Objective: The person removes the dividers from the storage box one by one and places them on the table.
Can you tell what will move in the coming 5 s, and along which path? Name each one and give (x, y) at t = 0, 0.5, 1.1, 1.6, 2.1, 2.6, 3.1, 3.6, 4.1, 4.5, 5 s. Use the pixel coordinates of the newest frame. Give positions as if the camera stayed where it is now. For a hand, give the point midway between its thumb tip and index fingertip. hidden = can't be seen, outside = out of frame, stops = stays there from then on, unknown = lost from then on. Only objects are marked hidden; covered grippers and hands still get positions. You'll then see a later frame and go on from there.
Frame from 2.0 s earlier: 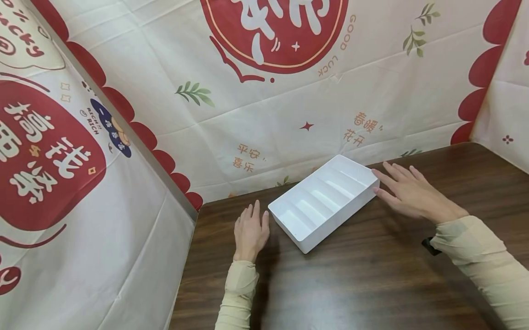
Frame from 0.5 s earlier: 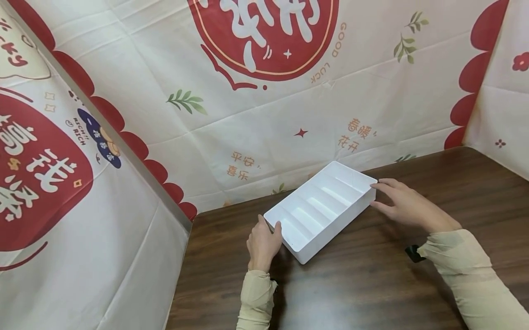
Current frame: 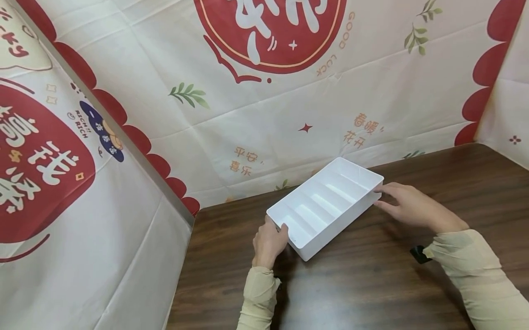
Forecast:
right hand: (381, 197) (381, 200) (382, 201) (377, 203) (367, 207) (353, 213) (333, 214) (312, 217) (308, 220) (307, 222) (307, 225)

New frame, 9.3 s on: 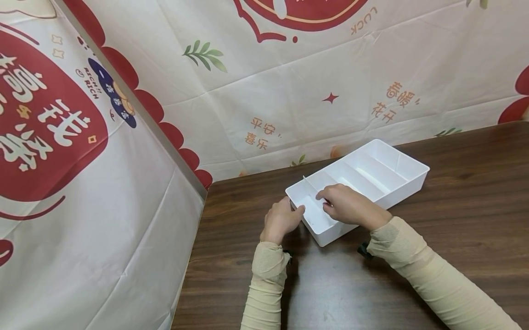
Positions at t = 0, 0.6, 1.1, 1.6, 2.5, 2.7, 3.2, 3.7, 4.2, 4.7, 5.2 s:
white plastic divider panel: (320, 200) (319, 200) (320, 199) (319, 198) (320, 196) (320, 196) (321, 194) (324, 192) (329, 188) (343, 179) (371, 176)
right hand: (329, 201) (329, 200) (328, 199) (327, 198) (329, 195) (329, 195) (329, 191) (332, 189) (338, 183) (354, 174) (384, 173)

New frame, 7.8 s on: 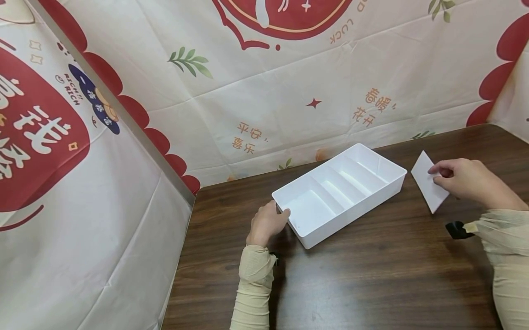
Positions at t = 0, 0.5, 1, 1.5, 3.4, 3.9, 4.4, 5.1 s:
right hand: (440, 177) (442, 180) (446, 185) (448, 184) unknown

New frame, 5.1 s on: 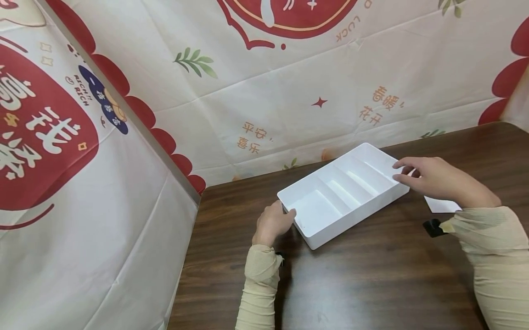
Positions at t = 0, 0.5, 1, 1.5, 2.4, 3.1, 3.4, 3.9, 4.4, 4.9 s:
right hand: (402, 175) (372, 173) (362, 178) (351, 183) (344, 192) (349, 187) (346, 189) (341, 195) stops

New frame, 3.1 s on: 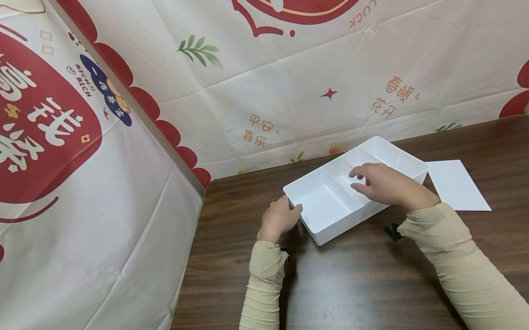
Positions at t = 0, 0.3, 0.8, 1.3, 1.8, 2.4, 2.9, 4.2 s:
right hand: (359, 184) (356, 185) (350, 191) stops

